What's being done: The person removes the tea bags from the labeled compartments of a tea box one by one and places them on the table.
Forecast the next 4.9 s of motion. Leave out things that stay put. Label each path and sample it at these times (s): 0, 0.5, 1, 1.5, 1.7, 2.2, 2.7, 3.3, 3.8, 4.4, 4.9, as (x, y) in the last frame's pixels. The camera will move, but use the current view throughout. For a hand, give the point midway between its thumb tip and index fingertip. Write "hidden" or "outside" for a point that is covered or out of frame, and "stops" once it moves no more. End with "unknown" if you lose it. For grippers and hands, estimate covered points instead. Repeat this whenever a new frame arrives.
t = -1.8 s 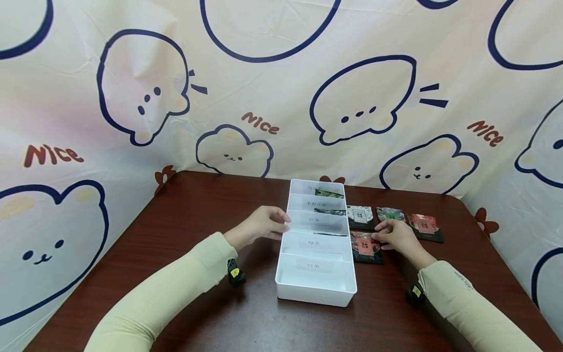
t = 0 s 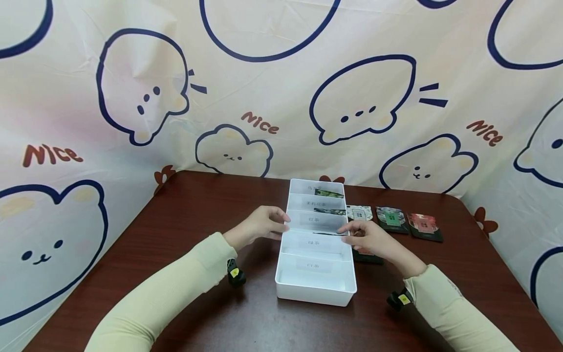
red tea bag: (326, 233) (326, 234) (327, 234) (330, 230) (332, 220) (365, 208) (387, 214) (400, 233) (405, 245) (401, 250) (400, 251)
right hand: (334, 237) (335, 239) (335, 238) (336, 226) (342, 212) (370, 190) (391, 197) (403, 217) (402, 228) (397, 235) (397, 237)

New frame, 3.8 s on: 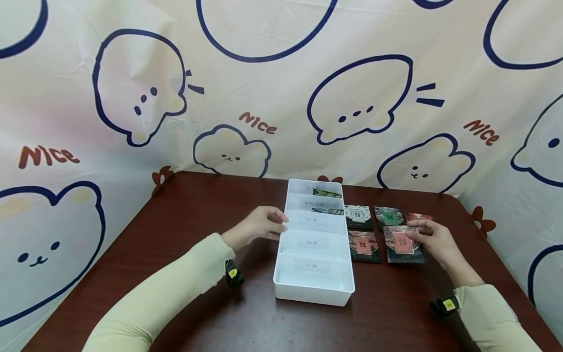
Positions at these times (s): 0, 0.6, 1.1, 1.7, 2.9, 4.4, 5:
red tea bag: (403, 244) (399, 250) (397, 251) (397, 250) (397, 252) (392, 250) (392, 250)
right hand: (399, 227) (395, 235) (395, 236) (397, 238) (397, 239) (337, 203) (333, 212)

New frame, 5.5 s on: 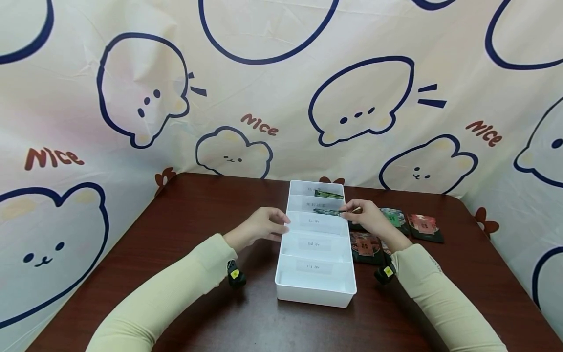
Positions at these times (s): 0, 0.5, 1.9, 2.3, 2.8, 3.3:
teal tea bag: (328, 212) (330, 209) (377, 203) (409, 223) (439, 240) (447, 251)
right hand: (334, 212) (336, 206) (387, 188) (416, 204) (445, 221) (448, 233)

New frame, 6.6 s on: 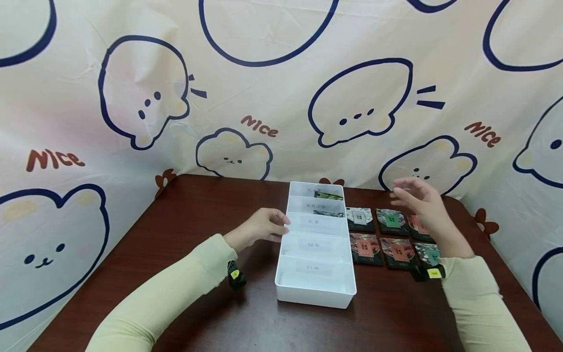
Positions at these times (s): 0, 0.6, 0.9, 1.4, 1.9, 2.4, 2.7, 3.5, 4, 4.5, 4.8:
teal tea bag: (329, 213) (329, 213) (329, 213) (328, 213) (327, 212) (330, 204) (334, 197) (355, 200) (376, 217) (386, 243) (380, 260)
right hand: (388, 188) (344, 203) (337, 210) (334, 214) (333, 216) (335, 206) (343, 190) (366, 186) (388, 204) (396, 229) (387, 243)

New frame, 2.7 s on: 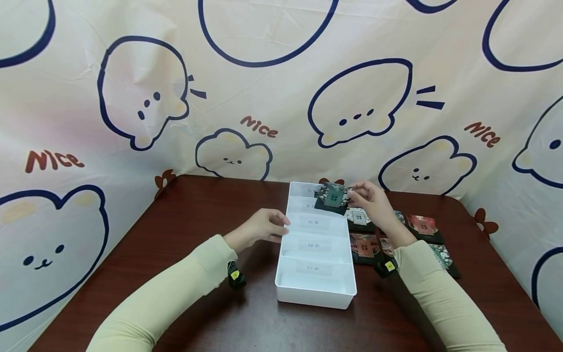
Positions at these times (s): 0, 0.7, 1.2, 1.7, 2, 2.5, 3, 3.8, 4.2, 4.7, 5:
teal tea bag: (333, 198) (355, 200) (376, 217) (385, 243) (380, 260) (374, 281) (375, 287) stops
right hand: (343, 191) (366, 187) (388, 205) (396, 229) (387, 243) (375, 261) (374, 267) (374, 271) stops

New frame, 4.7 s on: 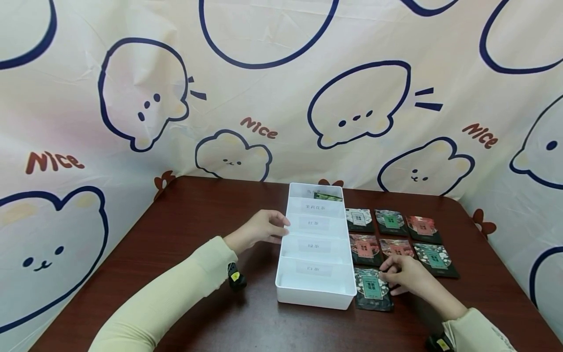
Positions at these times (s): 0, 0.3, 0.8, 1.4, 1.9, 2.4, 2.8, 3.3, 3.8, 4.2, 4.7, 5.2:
green tea bag: (329, 197) (329, 197) (329, 197) (329, 197) (329, 197) (329, 197) (327, 198) (327, 196) (328, 194) (329, 191) (339, 177) (355, 182)
right hand: (375, 274) (375, 275) (375, 274) (374, 216) (348, 180) (332, 189) (330, 198) (331, 200) (332, 197) (334, 188) (348, 166) (364, 170)

